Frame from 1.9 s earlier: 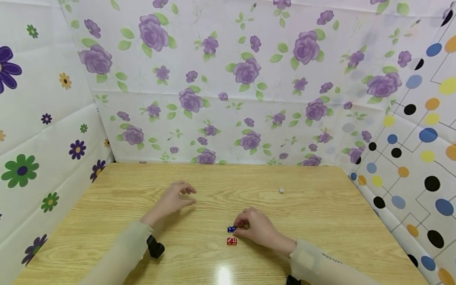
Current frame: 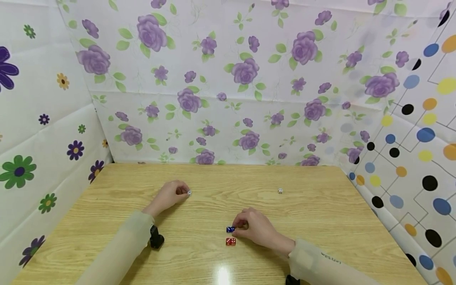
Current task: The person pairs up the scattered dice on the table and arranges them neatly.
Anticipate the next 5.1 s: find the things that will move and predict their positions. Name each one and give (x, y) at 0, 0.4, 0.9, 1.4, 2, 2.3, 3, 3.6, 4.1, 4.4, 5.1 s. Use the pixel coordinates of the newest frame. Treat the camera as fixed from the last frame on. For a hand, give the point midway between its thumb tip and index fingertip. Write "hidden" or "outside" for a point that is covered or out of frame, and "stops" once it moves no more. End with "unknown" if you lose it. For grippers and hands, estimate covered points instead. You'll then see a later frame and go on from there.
white die: (189, 192) (190, 194) (195, 197) (204, 201) (214, 209) (219, 213) (227, 219) stops
left hand: (188, 193) (189, 194) (194, 197) (202, 202) (212, 209) (216, 212) (224, 217) stops

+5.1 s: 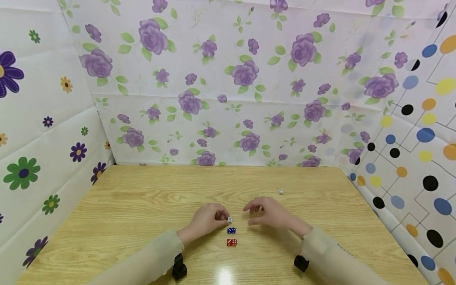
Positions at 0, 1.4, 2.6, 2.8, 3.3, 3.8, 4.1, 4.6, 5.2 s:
white die: (281, 192) (281, 192) (262, 202) (258, 204) (251, 209) (245, 214) (241, 216) (236, 219) (234, 219)
right hand: (243, 214) (276, 190) (258, 202) (254, 204) (248, 209) (242, 214) (238, 216) (234, 219) (231, 219)

